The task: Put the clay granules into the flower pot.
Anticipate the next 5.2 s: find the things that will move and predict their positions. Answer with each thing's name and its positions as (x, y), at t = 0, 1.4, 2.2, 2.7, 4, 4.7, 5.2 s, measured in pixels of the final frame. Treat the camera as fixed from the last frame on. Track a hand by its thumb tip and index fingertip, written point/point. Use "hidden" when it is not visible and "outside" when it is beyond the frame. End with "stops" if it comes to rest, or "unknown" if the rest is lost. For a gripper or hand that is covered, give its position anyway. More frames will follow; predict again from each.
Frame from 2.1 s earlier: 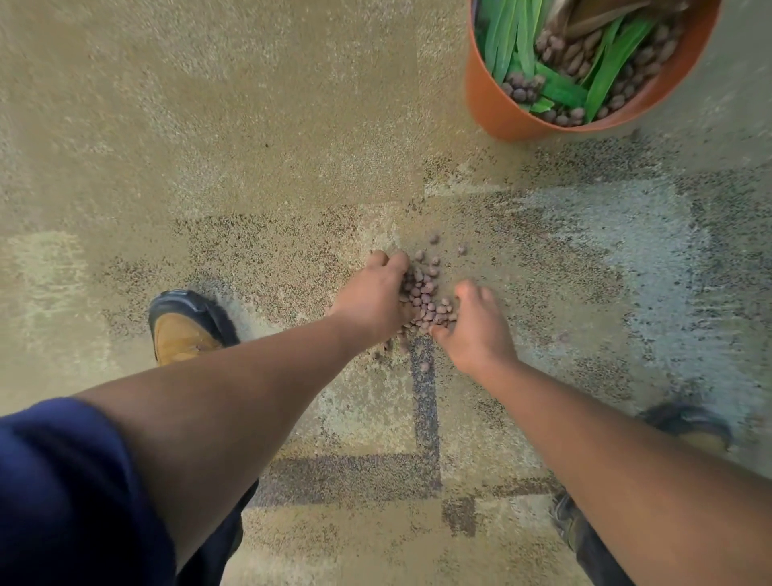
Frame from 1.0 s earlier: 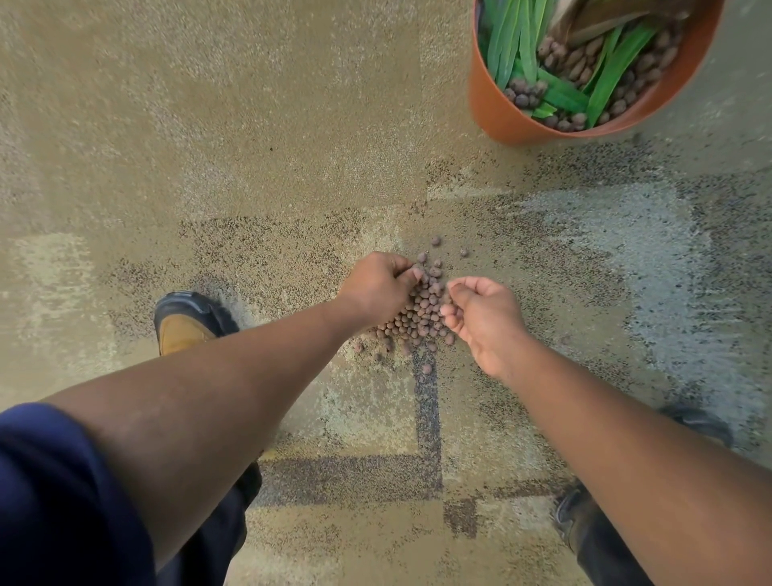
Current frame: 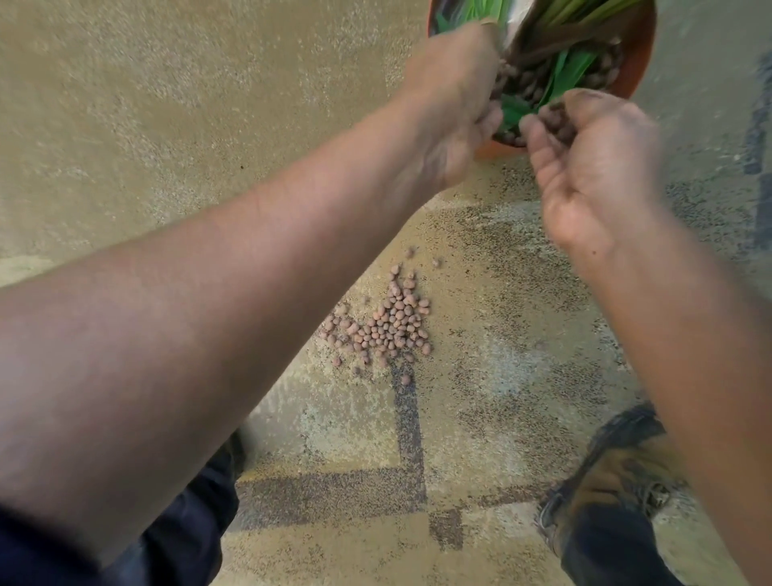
brown clay granules: (388, 326) (384, 318) (408, 327) (387, 326) stops
left hand: (484, 54)/(505, 71) (386, 299)/(383, 246) (401, 300)/(410, 295) (403, 255)/(406, 257) (481, 124)/(481, 128) stops
right hand: (566, 109)/(561, 101) (408, 284)/(405, 263) (438, 300)/(428, 297) (511, 159)/(523, 140) (592, 177)/(584, 156) (577, 229)/(574, 216) (511, 182)/(518, 175)

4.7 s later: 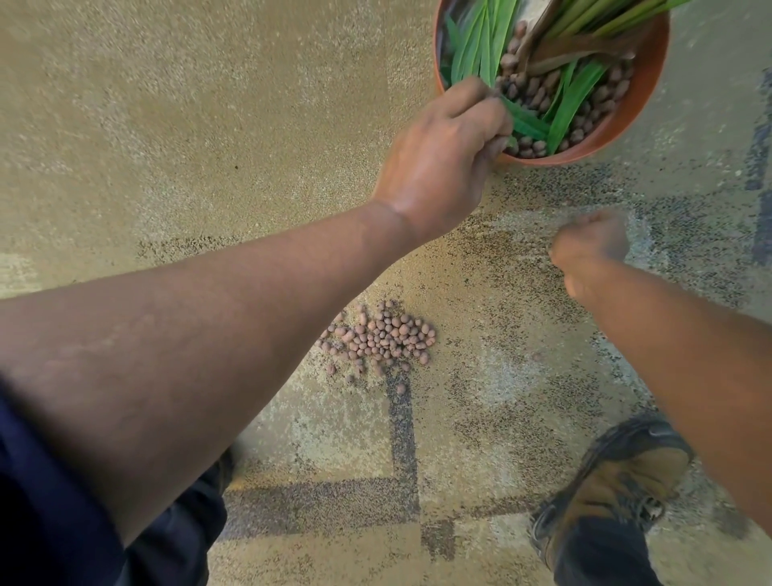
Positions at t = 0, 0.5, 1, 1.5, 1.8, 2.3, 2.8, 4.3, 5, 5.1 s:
left hand: (489, 133)/(487, 137) (490, 135)/(487, 137) (448, 166)/(455, 163) (370, 342)/(370, 303) (369, 327)/(379, 308) (360, 313)/(376, 313) (495, 109)/(506, 92) (380, 336)/(375, 303) (384, 318)/(383, 314) (387, 317)/(382, 316)
right hand: (577, 240)/(575, 227) (516, 195)/(524, 189) (490, 217)/(493, 212) (396, 349)/(412, 324) (411, 335)/(410, 331) (422, 330)/(422, 317) (543, 119)/(557, 104) (391, 327)/(398, 302) (416, 323)/(412, 308) (418, 324)/(414, 308)

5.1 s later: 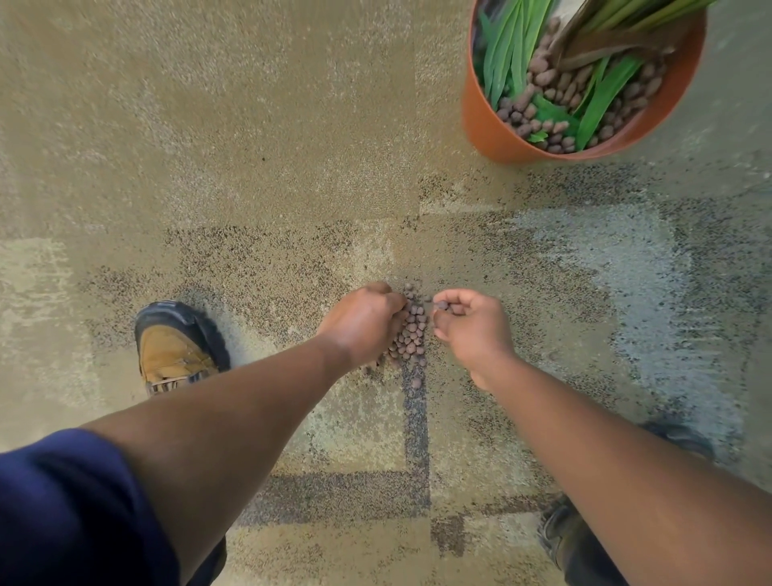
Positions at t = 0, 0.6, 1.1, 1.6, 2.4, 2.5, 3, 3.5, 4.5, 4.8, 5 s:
brown clay granules: (410, 326) (402, 335) (402, 335) (402, 335) (408, 321) (410, 323) (413, 330) (416, 331) (400, 341) stops
left hand: (406, 309)/(401, 310) (451, 255)/(455, 255) (548, 91)/(545, 86) (428, 231)/(417, 206) (388, 321)/(398, 294) (393, 319)/(405, 297) (404, 324)/(411, 324) (405, 323)/(411, 319) (511, 161)/(520, 154) (531, 99)/(539, 88) (522, 117)/(528, 89)
right hand: (437, 318)/(434, 302) (466, 262)/(469, 248) (569, 102)/(588, 90) (474, 246)/(470, 232) (414, 331)/(414, 319) (418, 328)/(415, 318) (416, 332)/(419, 326) (432, 336)/(432, 330) (544, 168)/(561, 145) (555, 111)/(569, 88) (551, 109)/(574, 79)

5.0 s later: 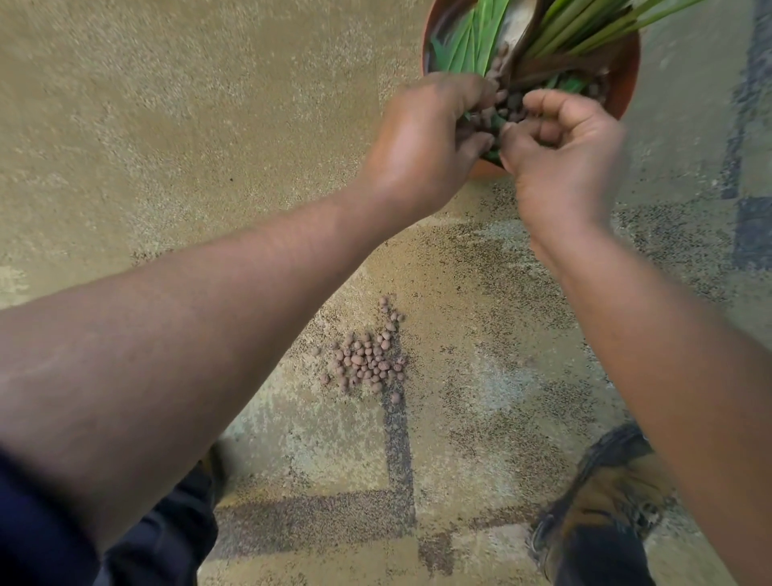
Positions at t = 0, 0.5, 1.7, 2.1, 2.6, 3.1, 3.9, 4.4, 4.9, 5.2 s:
brown clay granules: (372, 356) (372, 356) (376, 349) (380, 342) (379, 346) (374, 341) (376, 345) (376, 345) (382, 344) (383, 349)
left hand: (476, 135)/(480, 108) (451, 169)/(464, 144) (347, 359)/(361, 339) (358, 351)/(370, 340) (353, 332)/(368, 323) (334, 319)/(346, 325) (473, 137)/(475, 122) (401, 247)/(420, 206) (380, 330)/(400, 296) (383, 333)/(395, 309)
right hand: (503, 126)/(521, 98) (494, 170)/(495, 155) (377, 362)/(390, 348) (384, 355)/(390, 343) (401, 352)/(404, 339) (406, 339)/(410, 324) (516, 149)/(525, 118) (448, 260)/(447, 233) (393, 337)/(401, 301) (397, 337)/(397, 321)

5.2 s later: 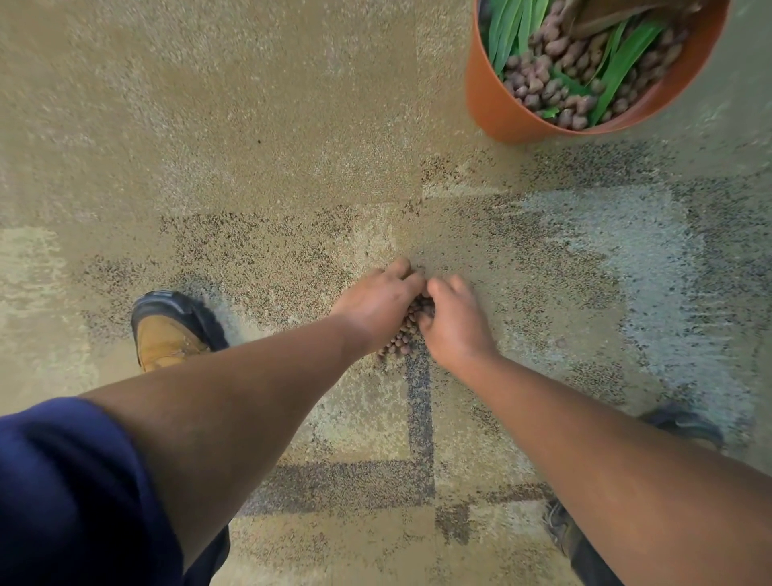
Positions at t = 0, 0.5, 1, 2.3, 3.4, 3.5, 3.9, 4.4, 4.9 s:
brown clay granules: (411, 323) (410, 322) (399, 328) (399, 328) (409, 337) (411, 336) (417, 340) stops
left hand: (412, 306)/(424, 283) (399, 303)/(407, 302) (409, 275)/(417, 266) (416, 247)/(433, 238) (409, 329)/(410, 325) (410, 328)/(412, 322) (417, 330)/(417, 325) stops
right hand: (424, 311)/(425, 295) (430, 317)/(430, 308) (444, 294)/(441, 291) (465, 251)/(457, 228) (423, 328)/(421, 324) (429, 327)/(425, 323) (424, 340)/(423, 330) (428, 347)/(431, 341) (437, 344)/(436, 349)

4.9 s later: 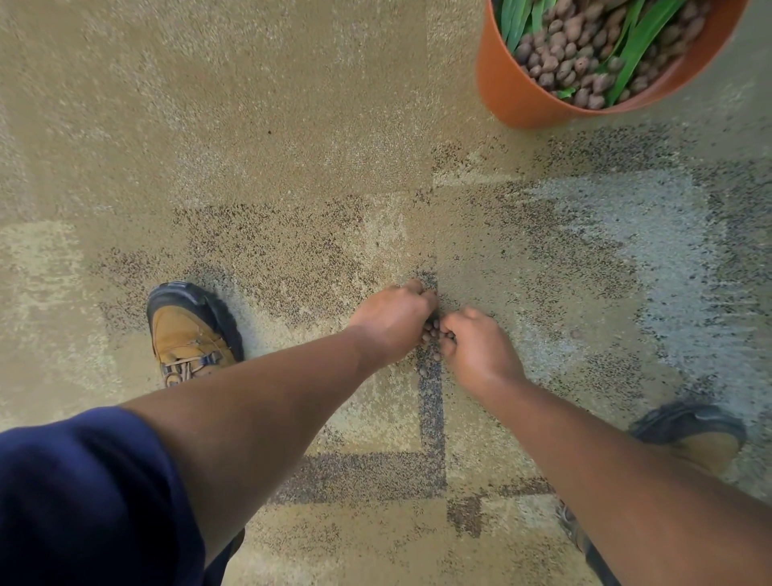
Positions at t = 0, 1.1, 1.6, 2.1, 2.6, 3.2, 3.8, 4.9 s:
brown clay granules: (434, 330) (416, 331) (416, 331) (414, 337) (413, 342) (427, 320) (589, 26) hidden
left hand: (433, 320)/(431, 312) (558, 58)/(561, 46) (491, 149)/(516, 119) (399, 351)/(401, 315) (410, 335)/(414, 336) (415, 272)/(425, 269) (533, 59)/(548, 37) (400, 365)/(424, 327)
right hand: (449, 334)/(448, 339) (587, 59)/(602, 32) (524, 191)/(516, 182) (414, 360)/(427, 315) (420, 344)/(424, 327) (435, 320)/(437, 313) (578, 65)/(593, 42) (413, 379)/(443, 358)

